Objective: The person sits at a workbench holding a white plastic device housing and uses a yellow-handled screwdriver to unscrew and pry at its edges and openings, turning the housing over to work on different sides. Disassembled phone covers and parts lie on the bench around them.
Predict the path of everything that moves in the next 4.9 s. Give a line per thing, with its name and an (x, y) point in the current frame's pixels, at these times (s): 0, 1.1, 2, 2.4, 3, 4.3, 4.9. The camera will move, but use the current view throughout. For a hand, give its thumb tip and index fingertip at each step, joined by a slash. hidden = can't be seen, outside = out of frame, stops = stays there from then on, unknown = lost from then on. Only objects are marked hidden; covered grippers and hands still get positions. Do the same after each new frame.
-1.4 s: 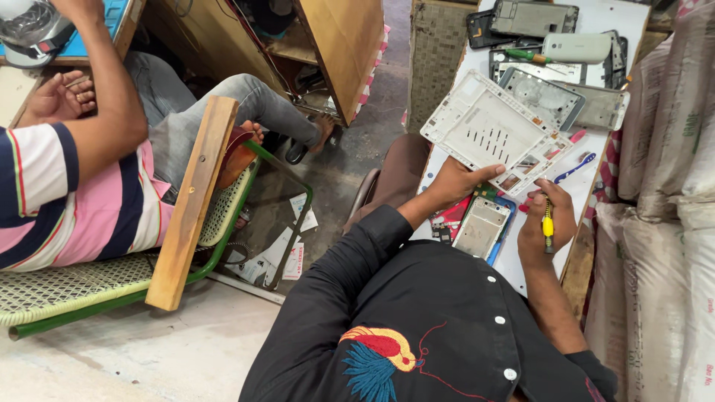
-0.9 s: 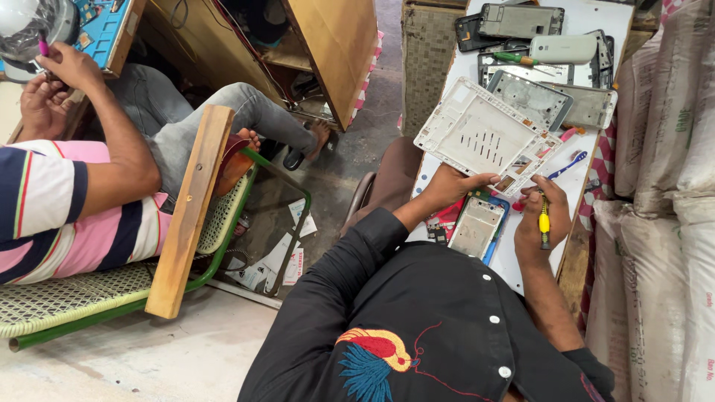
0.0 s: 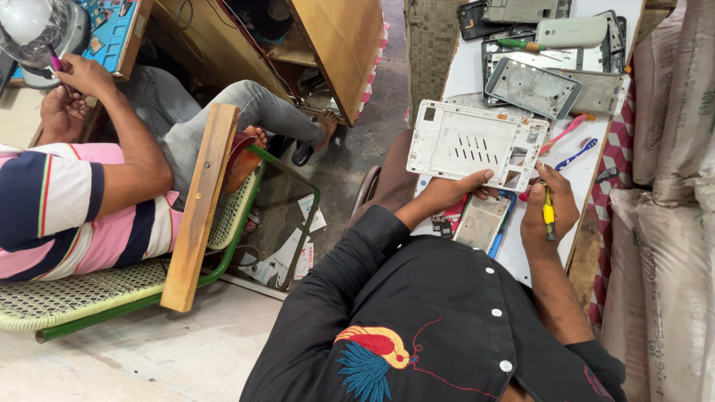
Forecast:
white plastic tablet housing: (477, 146) (474, 137) (471, 138) (458, 145) (455, 145) (467, 135) (469, 136)
yellow-handled screwdriver: (549, 212) (528, 213) (520, 216) (521, 223) (517, 227) (517, 212) (520, 215)
left hand: (490, 174)/(496, 173) (483, 163)/(494, 167) (479, 165)/(489, 169) (471, 173)/(482, 176) (468, 172)/(478, 174) (476, 161)/(487, 167) (475, 162)/(485, 166)
right hand: (537, 183)/(540, 168) (507, 188)/(513, 179) (499, 191)/(506, 184) (501, 199)/(507, 190) (496, 201)/(502, 194) (498, 190)/(502, 181) (501, 190)/(505, 181)

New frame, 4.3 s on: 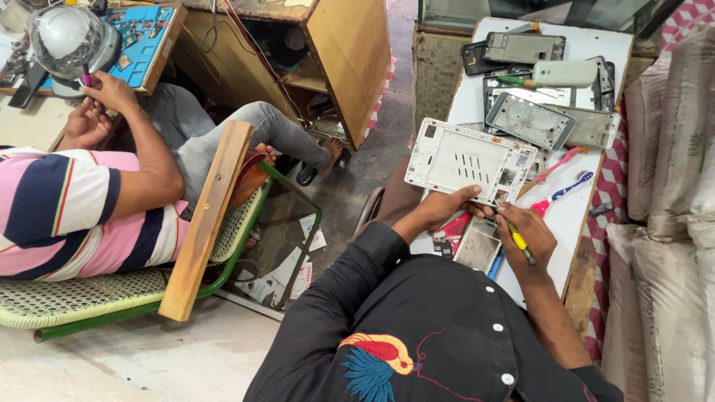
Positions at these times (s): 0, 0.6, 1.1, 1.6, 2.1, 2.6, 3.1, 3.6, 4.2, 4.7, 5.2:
white plastic tablet housing: (469, 163) (471, 164) (470, 166) (469, 169) (467, 172) (459, 178) (455, 179) stops
yellow-handled screwdriver: (517, 238) (520, 241) (520, 240) (543, 238) (535, 241) (529, 254) (520, 253) (519, 252) (521, 248) stops
left hand: (477, 188)/(488, 195) (477, 189)/(486, 194) (477, 190)/(486, 189) (476, 191)/(486, 192) (474, 197)/(479, 195) (471, 204)/(482, 199) (466, 205)/(473, 200) stops
right hand: (498, 216)/(503, 207) (502, 216)/(505, 207) (502, 216)/(506, 211) (520, 216)/(526, 203) (521, 214)/(532, 208) (512, 225)/(519, 219) (499, 228)/(502, 220) stops

